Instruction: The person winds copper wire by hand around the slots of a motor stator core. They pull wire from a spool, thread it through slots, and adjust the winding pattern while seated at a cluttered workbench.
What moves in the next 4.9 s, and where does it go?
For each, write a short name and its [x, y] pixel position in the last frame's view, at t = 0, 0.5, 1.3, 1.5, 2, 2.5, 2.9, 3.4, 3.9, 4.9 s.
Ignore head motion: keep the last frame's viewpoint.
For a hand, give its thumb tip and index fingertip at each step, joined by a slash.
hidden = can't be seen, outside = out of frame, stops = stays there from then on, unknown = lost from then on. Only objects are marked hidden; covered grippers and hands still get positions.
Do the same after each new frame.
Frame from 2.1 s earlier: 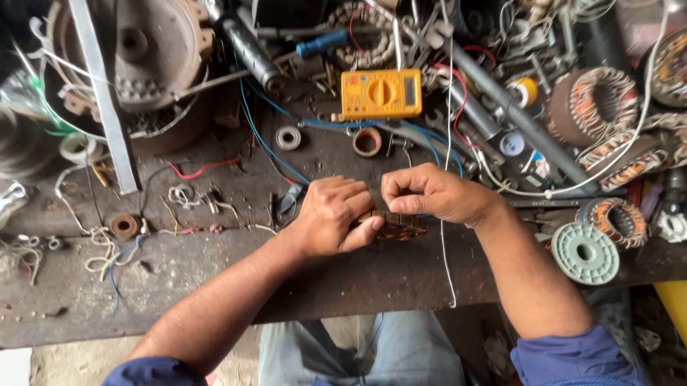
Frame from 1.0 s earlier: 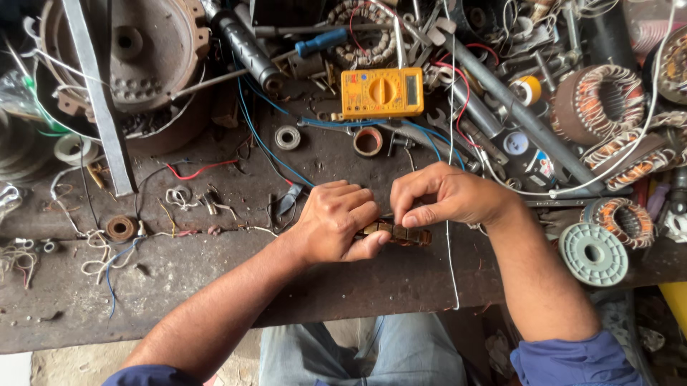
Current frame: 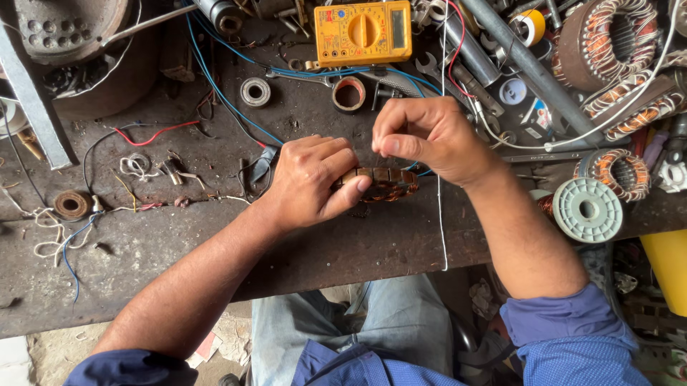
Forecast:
round stator core with copper windings: [374, 183] [356, 178] [357, 161] [353, 158] [354, 158] [356, 158] [358, 169] [362, 172] [367, 174] [365, 178]
thin copper wire strand: [376, 160] [377, 176] [379, 198] [379, 112] [391, 91] [390, 106] [409, 107] [381, 250] [377, 167] [379, 216]
left hand: [368, 183]/[338, 176] [357, 161]/[341, 164] [340, 133]/[318, 143] [340, 137]/[318, 142] [339, 136]/[315, 143] [344, 145]/[318, 149] [349, 154]/[321, 158] [359, 162]/[327, 160] [367, 168]/[342, 161] [370, 152]/[341, 156]
right hand: [385, 147]/[386, 152] [404, 197]/[406, 192] [422, 87]/[388, 118] [397, 114]/[397, 135] [501, 36]/[459, 24] [397, 97]/[398, 113] [476, 135]/[461, 96] [439, 210]/[442, 191] [389, 165]/[390, 159] [399, 239]/[383, 246]

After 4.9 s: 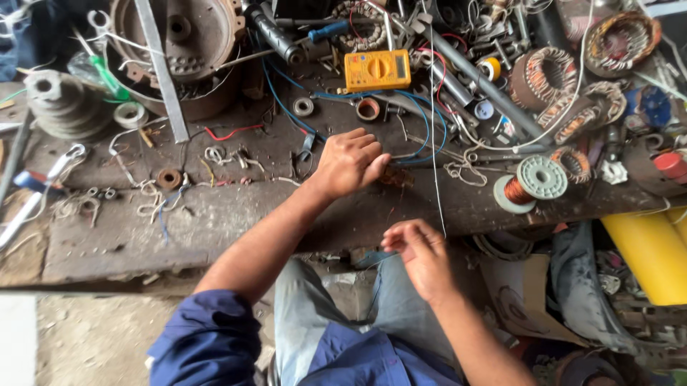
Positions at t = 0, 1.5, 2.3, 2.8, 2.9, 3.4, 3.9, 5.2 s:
round stator core with copper windings: [384, 174] [353, 220] [348, 221] [348, 222] [347, 221] [350, 227] stops
thin copper wire strand: [395, 208] [384, 268] [376, 256] [371, 248] [346, 311] [373, 269] hidden [360, 252]
left hand: [387, 154]/[367, 159] [369, 250]/[366, 243] [319, 212]/[306, 212] [337, 225]/[313, 222] [335, 224]/[313, 223] [328, 224]/[321, 213] [325, 218]/[320, 207] [357, 260]/[328, 212]
right hand: [412, 225]/[399, 232] [402, 273]/[390, 275] [393, 269]/[387, 261] [386, 253]/[376, 251] [370, 267]/[360, 265] [387, 278]/[380, 274] [416, 294]/[413, 284] [372, 260]/[364, 257]

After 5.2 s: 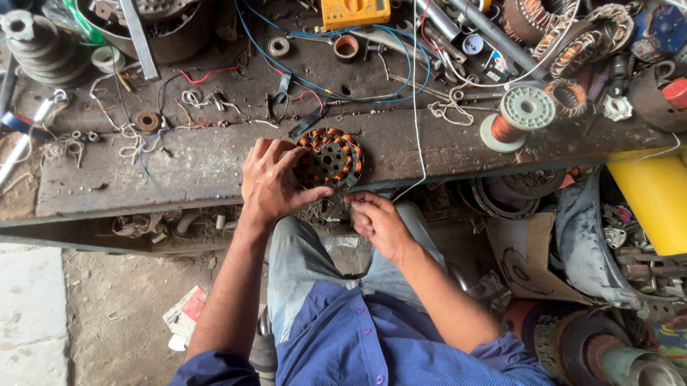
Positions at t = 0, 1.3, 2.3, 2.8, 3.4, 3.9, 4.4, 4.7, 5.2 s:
thin copper wire strand: [343, 196] [325, 216] [333, 204] [341, 207] [374, 223] [370, 229] [362, 193] [368, 178] [346, 211]
right hand: [356, 205]/[348, 202] [334, 231]/[326, 222] [338, 208]/[331, 215] [340, 216]/[339, 228] [391, 204]/[386, 213] [381, 217]/[371, 215] [381, 197]/[368, 192] [387, 176]/[375, 174] [362, 215]/[354, 214]

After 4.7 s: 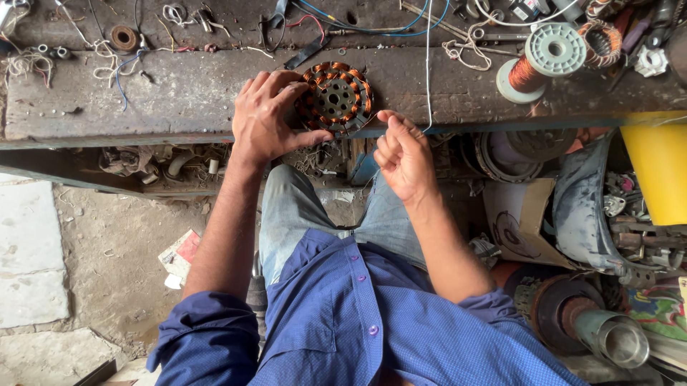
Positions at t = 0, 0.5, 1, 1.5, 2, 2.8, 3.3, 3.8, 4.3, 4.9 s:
thin copper wire strand: [372, 120] [347, 155] [338, 187] [347, 141] [354, 136] [333, 157] [342, 145] [345, 148] [348, 152] [333, 205]
left hand: [332, 139]/[306, 87] [331, 142]/[304, 86] [332, 139]/[306, 86] [326, 149]/[310, 80] [326, 145]/[309, 80] [325, 148]/[306, 82] [323, 130]/[300, 68] [318, 125]/[306, 66] [318, 138]/[303, 74] [319, 137]/[302, 79]
right hand: [394, 120]/[381, 116] [364, 160]/[356, 159] [346, 198]/[341, 189] [359, 139]/[351, 140] [370, 133]/[360, 135] [336, 175]/[334, 159] [353, 147]/[343, 146] [351, 161]/[338, 149] [356, 161]/[354, 157] [338, 174]/[333, 168]

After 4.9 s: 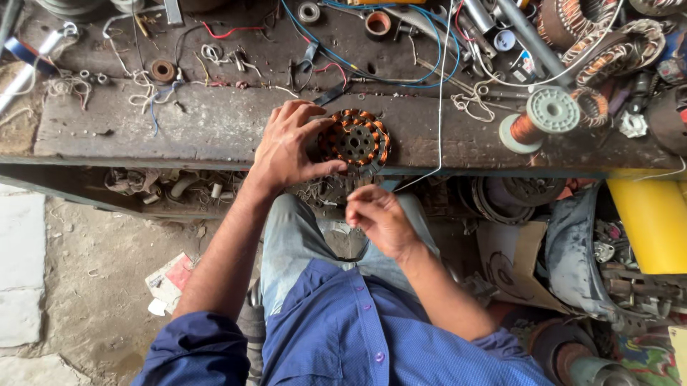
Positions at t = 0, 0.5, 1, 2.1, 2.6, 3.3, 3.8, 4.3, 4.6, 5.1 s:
thin copper wire strand: [350, 234] [350, 232] [370, 243] [359, 180] [369, 180] [357, 184] [329, 210] [386, 192] [381, 199] [357, 224]
left hand: [343, 170]/[332, 118] [339, 160]/[324, 118] [374, 218]/[365, 189] [339, 205]/[332, 180] [336, 170]/[340, 146] [341, 181]/[340, 153] [330, 181]/[342, 153] [343, 184]/[337, 152] [346, 187]/[337, 152] [358, 182]/[336, 155]
right hand: [356, 205]/[352, 199] [355, 226]/[349, 224] [384, 253]/[376, 248] [372, 192]/[365, 184] [381, 190]/[376, 185] [371, 191]/[361, 184] [335, 210]/[328, 208] [395, 193]/[393, 189] [400, 219]/[396, 218] [364, 231]/[358, 233]

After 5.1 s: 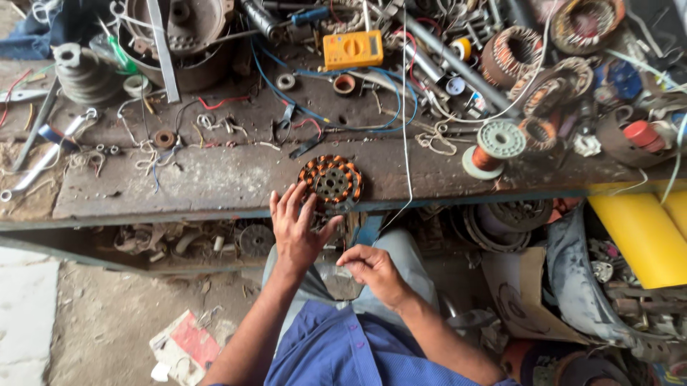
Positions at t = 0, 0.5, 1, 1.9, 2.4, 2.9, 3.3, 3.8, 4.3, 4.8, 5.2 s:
thin copper wire strand: [339, 257] [345, 256] [342, 277] [325, 249] [333, 225] [357, 221] [351, 219] [341, 217] [338, 219] [318, 217] [321, 237]
left hand: [336, 218]/[313, 194] [338, 222]/[344, 207] [338, 227]/[345, 214] [329, 261]/[328, 257] [317, 255]/[322, 243] [331, 217]/[332, 199] [326, 220]/[326, 202] [325, 215]/[327, 198] [326, 215]/[327, 197] [324, 219]/[327, 198] [317, 220]/[329, 197]
right hand: [347, 264]/[340, 266] [354, 272]/[346, 267] [348, 293]/[339, 288] [338, 246]/[329, 233] [344, 227]/[337, 222] [361, 224]/[354, 225] [355, 220]/[346, 219] [365, 228]/[350, 224] [357, 231]/[344, 227] [330, 226]/[319, 220] [332, 244]/[323, 236]

